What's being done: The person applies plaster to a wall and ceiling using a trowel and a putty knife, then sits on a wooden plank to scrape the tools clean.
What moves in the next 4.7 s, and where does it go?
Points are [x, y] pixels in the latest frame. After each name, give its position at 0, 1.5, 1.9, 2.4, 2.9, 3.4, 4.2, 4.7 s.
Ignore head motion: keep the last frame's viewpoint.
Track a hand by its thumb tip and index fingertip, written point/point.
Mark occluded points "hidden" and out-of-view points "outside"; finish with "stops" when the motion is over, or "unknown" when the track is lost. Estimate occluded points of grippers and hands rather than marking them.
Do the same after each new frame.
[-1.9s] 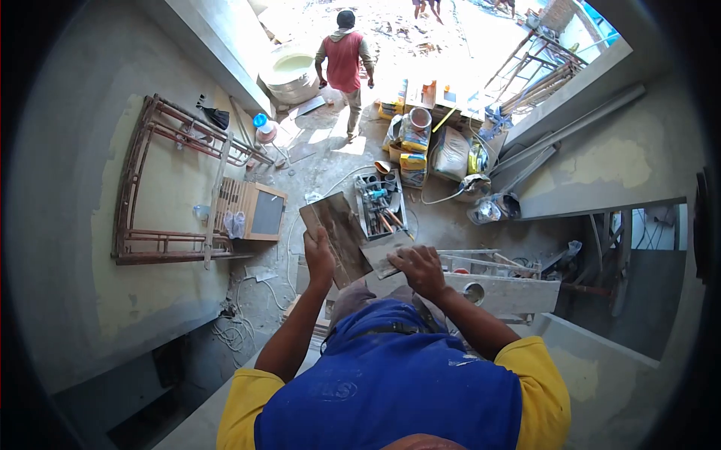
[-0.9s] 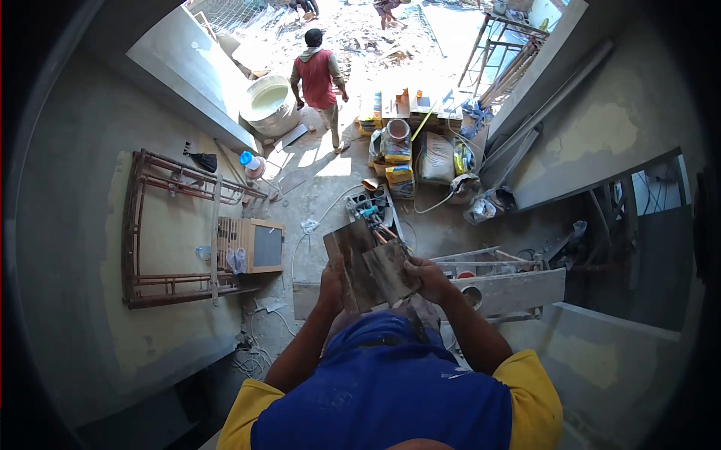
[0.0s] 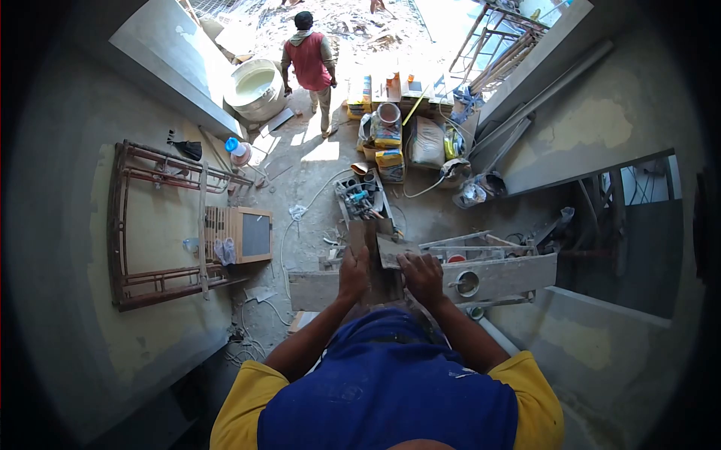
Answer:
large rectangular plastering trowel: [372, 256] [386, 279] [357, 274] [378, 244] [376, 243] [371, 247] [356, 256] [346, 253]
small metal putty scraper: [398, 251] [512, 240] [506, 260] [473, 258] [464, 265] [475, 262] [458, 251] [453, 252]
left hand: [362, 245]/[358, 247] [375, 271]/[381, 273] [353, 261]/[349, 270] [375, 235]/[375, 239] [376, 234]/[376, 240] [369, 239]/[372, 243] [354, 250]/[352, 253] [341, 253]/[342, 251]
right hand: [411, 267]/[403, 255] [518, 243]/[519, 242] [509, 261]/[511, 263] [476, 256]/[480, 254] [470, 262]/[470, 264] [478, 251]/[479, 250] [458, 254]/[462, 253] [452, 257]/[456, 253]

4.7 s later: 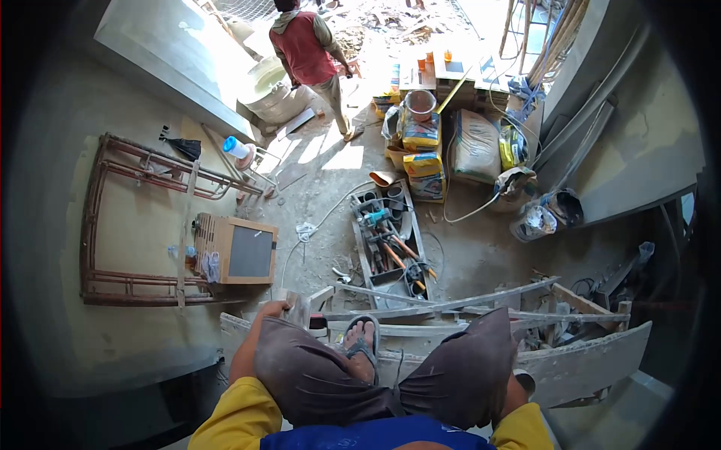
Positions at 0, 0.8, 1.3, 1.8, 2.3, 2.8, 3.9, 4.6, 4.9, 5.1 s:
large rectangular plastering trowel: [293, 307] [281, 277] [279, 280] [270, 254] [307, 275] [348, 293] [406, 257] [389, 284] [387, 271] [396, 276]
small metal putty scraper: [501, 331] [485, 336] [484, 334] [482, 331] hidden hidden [536, 315] [463, 279] [455, 284] [443, 288]
left hand: [283, 307]/[288, 302] [272, 265]/[267, 272] [268, 267]/[266, 276] [259, 240]/[258, 249] [300, 275]/[302, 273] [335, 290]/[333, 278] [378, 237]/[394, 240] [361, 255]/[380, 253] [361, 247]/[379, 253] [373, 252]/[390, 261]
right hand: [498, 336]/[506, 329] [503, 331]/[508, 328] [485, 337]/[497, 328] [485, 334]/[494, 330] [481, 330]/[487, 329] [474, 326]/[479, 323] [535, 325]/[538, 325] [458, 281]/[463, 272] [443, 297]/[461, 284] [417, 297]/[422, 283]

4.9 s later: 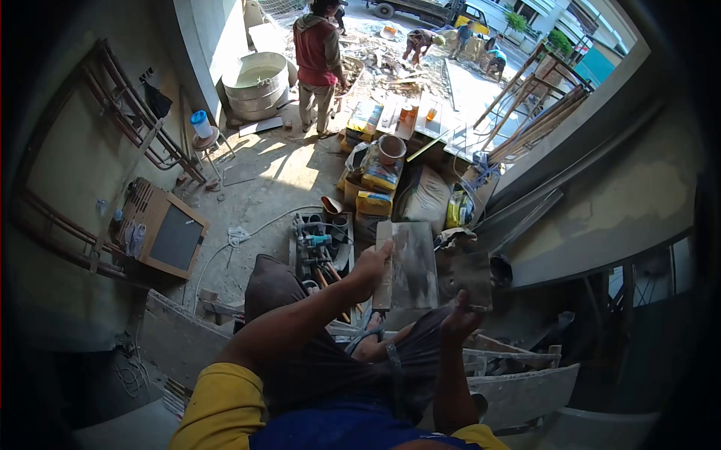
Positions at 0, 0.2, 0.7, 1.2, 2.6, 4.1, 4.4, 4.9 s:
large rectangular plastering trowel: [407, 265] [410, 273] [392, 239] [413, 262] [418, 261] [425, 267] stops
small metal putty scraper: [471, 281] [461, 284] [436, 292] [475, 255] [389, 327] [390, 332] stops
left hand: [390, 237]/[398, 249] [394, 246]/[404, 259] [381, 213]/[377, 215] [410, 241]/[403, 232] [418, 245]/[410, 241] [426, 252]/[418, 248] [424, 251]/[420, 252] [423, 253]/[419, 254]
right hand: [461, 291]/[474, 283] [439, 290]/[449, 275] [445, 309]/[443, 289] [476, 264]/[477, 256] [393, 316]/[386, 313] stops

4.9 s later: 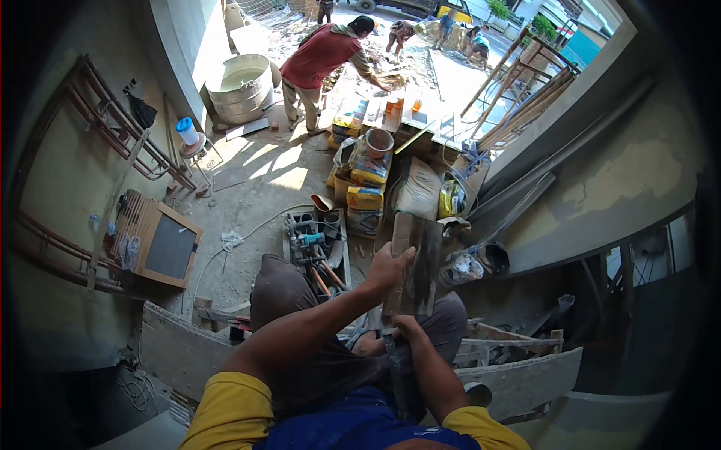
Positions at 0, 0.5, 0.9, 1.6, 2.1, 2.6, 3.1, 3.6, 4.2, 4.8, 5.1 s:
large rectangular plastering trowel: [413, 265] [414, 267] [428, 269] [442, 275] [455, 283] [455, 272] [435, 262] [413, 244] [419, 256] stops
small metal putty scraper: [388, 330] hidden hidden hidden hidden hidden hidden hidden [377, 314] stops
left hand: [412, 246]/[409, 248] [413, 249]/[409, 246] [426, 250]/[422, 248] [442, 257]/[437, 254] [456, 266]/[448, 264] [454, 258]/[446, 256] [433, 245]/[429, 242] [415, 232]/[404, 229] [423, 244]/[410, 237] stops

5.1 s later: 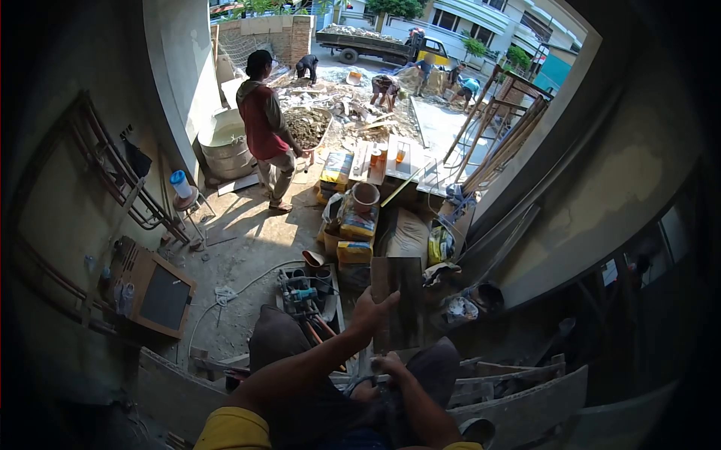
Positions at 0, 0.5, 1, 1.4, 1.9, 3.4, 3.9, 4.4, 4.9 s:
large rectangular plastering trowel: [398, 304] [400, 304] [408, 309] [415, 310] [415, 309] [406, 307] stops
left hand: [398, 291]/[387, 286] [401, 292]/[390, 287] [406, 298]/[398, 294] [413, 297]/[407, 294] [413, 294]/[408, 294] [407, 294]/[399, 290] stops

